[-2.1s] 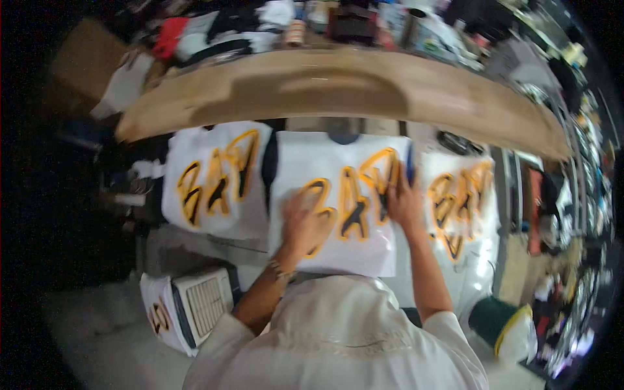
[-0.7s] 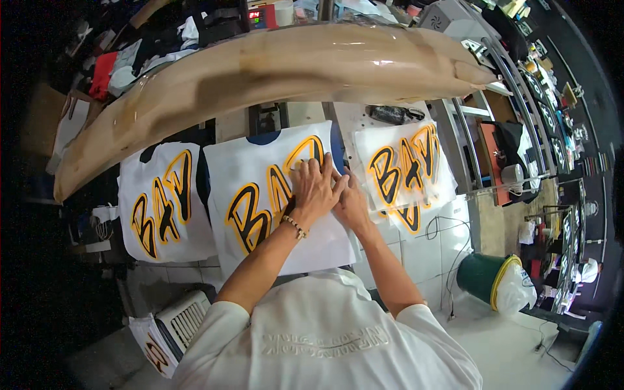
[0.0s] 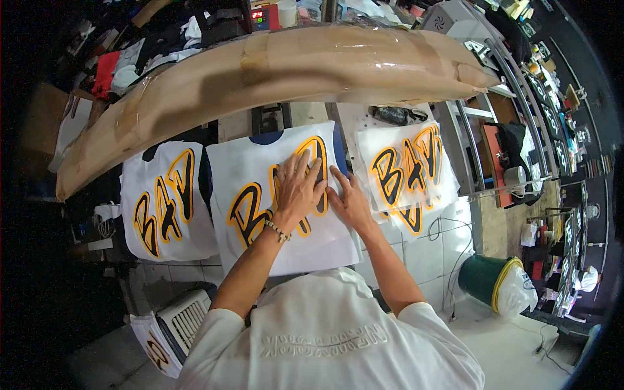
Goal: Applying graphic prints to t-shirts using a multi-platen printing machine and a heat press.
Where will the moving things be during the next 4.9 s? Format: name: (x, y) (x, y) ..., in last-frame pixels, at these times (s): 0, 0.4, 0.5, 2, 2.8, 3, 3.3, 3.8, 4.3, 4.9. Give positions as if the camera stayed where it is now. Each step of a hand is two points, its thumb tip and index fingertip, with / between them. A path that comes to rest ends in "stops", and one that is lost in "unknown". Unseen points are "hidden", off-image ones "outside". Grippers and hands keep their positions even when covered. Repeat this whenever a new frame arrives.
clear transfer film with black and orange BAD graphic: (282, 195) (282, 195) (282, 195) (293, 199) (289, 200) (294, 198) (294, 198) (290, 201) (290, 201) (295, 201)
left hand: (324, 180)/(317, 157) (321, 184)/(312, 156) (321, 184)/(313, 156) (260, 207)/(246, 183) (243, 208)/(235, 190) (243, 208)/(235, 190) (243, 207)/(235, 188) (242, 207)/(235, 188) (243, 207)/(234, 187) (258, 135)/(288, 136)
right hand: (329, 188)/(335, 165) (329, 188)/(335, 165) (330, 187)/(335, 165) (333, 186)/(338, 163) (331, 185)/(335, 162) (333, 185)/(337, 165) (336, 186)/(338, 163) (340, 187)/(340, 166) (338, 204)/(342, 171) (336, 206)/(341, 172)

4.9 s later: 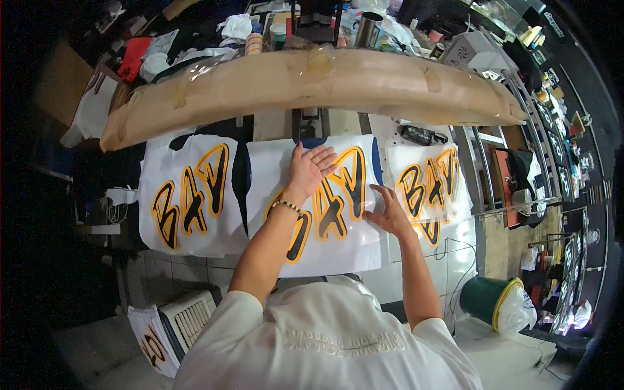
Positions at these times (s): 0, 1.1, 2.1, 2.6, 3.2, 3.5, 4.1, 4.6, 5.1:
clear transfer film with black and orange BAD graphic: (327, 207) (350, 208) (368, 216) (366, 217) (335, 209) (328, 207) (326, 217) (323, 222) (347, 211)
left hand: (300, 140)/(325, 145) (178, 156)/(204, 151) (181, 160)/(211, 152) (184, 159)/(210, 150) (287, 149)/(323, 153) (296, 145)/(329, 147) (304, 150)/(317, 142) (304, 151)/(317, 144) (185, 166)/(212, 158)
right hand: (365, 215)/(373, 183) (383, 216)/(389, 186) (396, 221)/(401, 190) (391, 219)/(402, 192) (369, 216)/(378, 186) (364, 215)/(372, 187) (362, 218)/(370, 190) (361, 218)/(370, 190) (383, 218)/(386, 188)

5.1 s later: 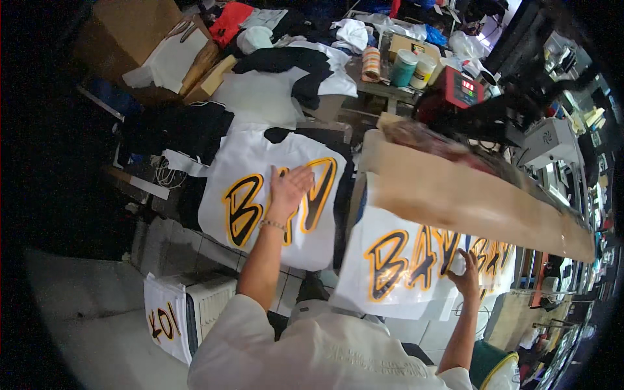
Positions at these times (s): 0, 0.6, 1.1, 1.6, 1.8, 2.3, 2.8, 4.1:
clear transfer film with black and orange BAD graphic: (419, 258) (436, 269) (440, 279) (438, 279) (439, 281) (435, 275) (414, 258) (408, 250)
left hand: (279, 162)/(310, 163) (277, 153)/(305, 153) (303, 177)/(307, 158) (303, 175)/(308, 160) (303, 175)/(309, 159) (306, 170)/(311, 157) (362, 210)/(363, 194) (356, 235)/(354, 216)
right hand: (448, 274)/(460, 249) (457, 282)/(470, 255) (461, 289)/(475, 264) (460, 290)/(474, 265) (462, 290)/(475, 265) (457, 284)/(472, 261) (444, 271)/(459, 247) (439, 269)/(452, 244)

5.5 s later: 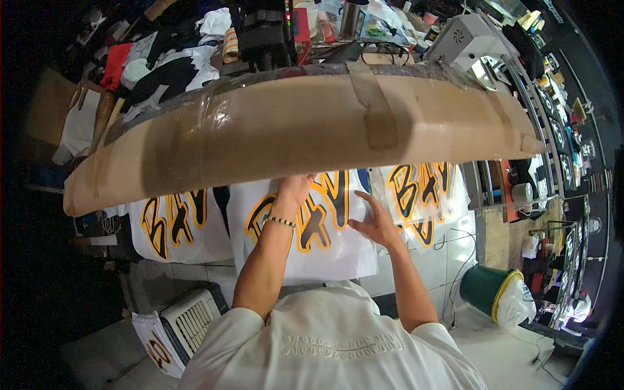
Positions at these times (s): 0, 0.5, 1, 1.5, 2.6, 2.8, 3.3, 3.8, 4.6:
clear transfer film with black and orange BAD graphic: (308, 214) (309, 239) (312, 243) (311, 238) (308, 212) (309, 212) (302, 204) (301, 203) (310, 211)
left hand: (311, 158)/(308, 144) (295, 171)/(297, 159) (296, 174)/(298, 162) (298, 172)/(301, 161) (295, 210)/(290, 191) (297, 209)/(292, 190) (360, 190)/(349, 167) (366, 185)/(352, 162) (263, 254)/(255, 240)
right hand: (352, 222)/(359, 190) (352, 224)/(357, 201) (357, 222)/(359, 210) (352, 225)/(357, 203) (350, 221)/(358, 188) stops

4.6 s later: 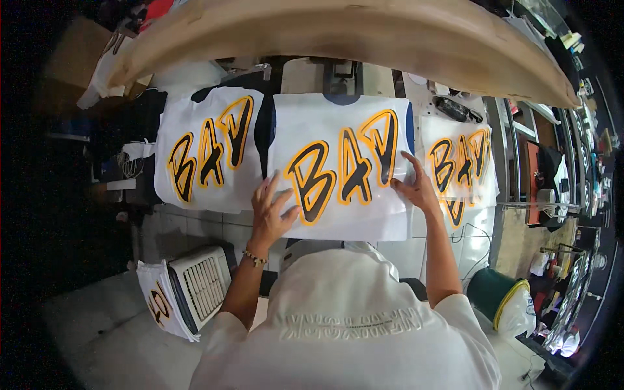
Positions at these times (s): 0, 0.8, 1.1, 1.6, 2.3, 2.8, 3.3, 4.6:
left hand: (296, 206)/(291, 189) (300, 205)/(297, 177) (306, 200)/(299, 177) (290, 179)/(281, 169) (298, 186)/(291, 162) (304, 190)/(297, 164) (301, 190)/(293, 164) (299, 188)/(298, 159)
right hand: (393, 182)/(404, 152) (396, 181)/(409, 155) (395, 182)/(408, 156) (403, 174)/(419, 154) (402, 159)/(413, 147) (409, 164)/(415, 143) (403, 162)/(402, 146) (397, 163)/(401, 146)

